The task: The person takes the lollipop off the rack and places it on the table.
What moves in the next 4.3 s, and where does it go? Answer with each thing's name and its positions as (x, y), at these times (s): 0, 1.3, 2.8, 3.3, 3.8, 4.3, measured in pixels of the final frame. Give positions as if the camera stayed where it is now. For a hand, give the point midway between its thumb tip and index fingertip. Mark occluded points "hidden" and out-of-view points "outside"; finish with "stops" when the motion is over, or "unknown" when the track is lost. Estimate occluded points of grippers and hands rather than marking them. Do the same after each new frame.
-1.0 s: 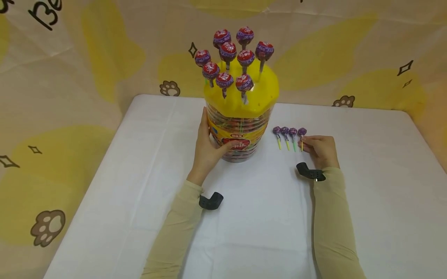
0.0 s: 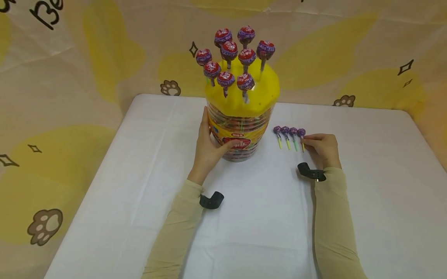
purple lollipop with yellow stick: (265, 53) (265, 53) (265, 53) (265, 53) (267, 52) (275, 46)
right hand: (302, 139) (302, 114) (272, 78) (260, 70) (260, 67) (264, 62)

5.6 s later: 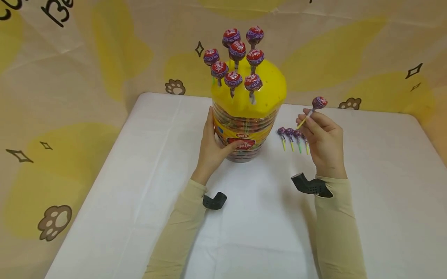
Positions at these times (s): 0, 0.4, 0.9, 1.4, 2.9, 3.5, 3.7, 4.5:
purple lollipop with yellow stick: (318, 105) (326, 123) (319, 134) (320, 135) (315, 137) stops
right hand: (303, 114) (315, 130) (312, 142) (313, 143) (314, 144) (316, 141) (316, 139) (313, 118)

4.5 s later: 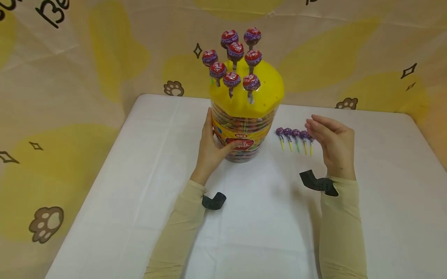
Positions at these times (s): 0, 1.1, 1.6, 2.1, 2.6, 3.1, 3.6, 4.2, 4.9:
purple lollipop with yellow stick: (251, 85) (251, 85) (251, 85) (251, 85) (254, 85) (266, 80) (277, 90) (300, 101) (325, 101)
right hand: (311, 118) (259, 96) (251, 96) (248, 95) (248, 92) (256, 90) (266, 99) (288, 110) (313, 111)

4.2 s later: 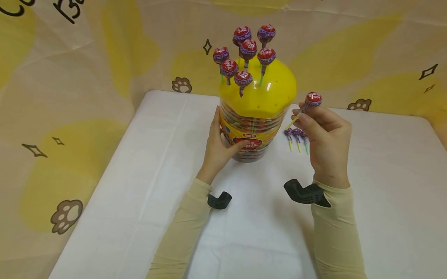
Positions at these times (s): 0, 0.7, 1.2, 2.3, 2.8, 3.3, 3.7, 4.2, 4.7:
purple lollipop with yellow stick: (312, 102) (339, 102) (355, 103) (357, 116) (342, 133) (336, 138) (331, 140) stops
right hand: (300, 110) (326, 112) (344, 111) (348, 121) (336, 138) (332, 143) stops

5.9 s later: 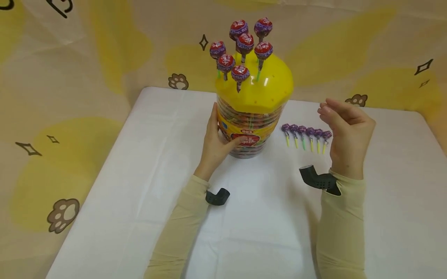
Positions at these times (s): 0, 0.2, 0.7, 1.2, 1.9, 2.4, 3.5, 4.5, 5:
purple lollipop with green stick: (263, 53) (263, 53) (263, 53) (263, 53) (269, 50) (285, 50) (318, 91) (363, 102) (359, 117)
right hand: (325, 102) (314, 94) (271, 72) (258, 68) (261, 62) (272, 62) (302, 98) (349, 111) (351, 125)

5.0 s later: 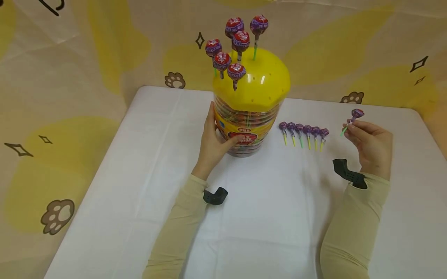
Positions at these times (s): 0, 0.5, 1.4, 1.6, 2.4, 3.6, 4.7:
purple lollipop with green stick: (356, 115) (341, 133) (333, 135) (334, 135) (333, 136) hidden (331, 139)
right hand: (348, 123) (335, 140) (330, 141) (330, 141) (330, 142) (311, 91) (255, 44)

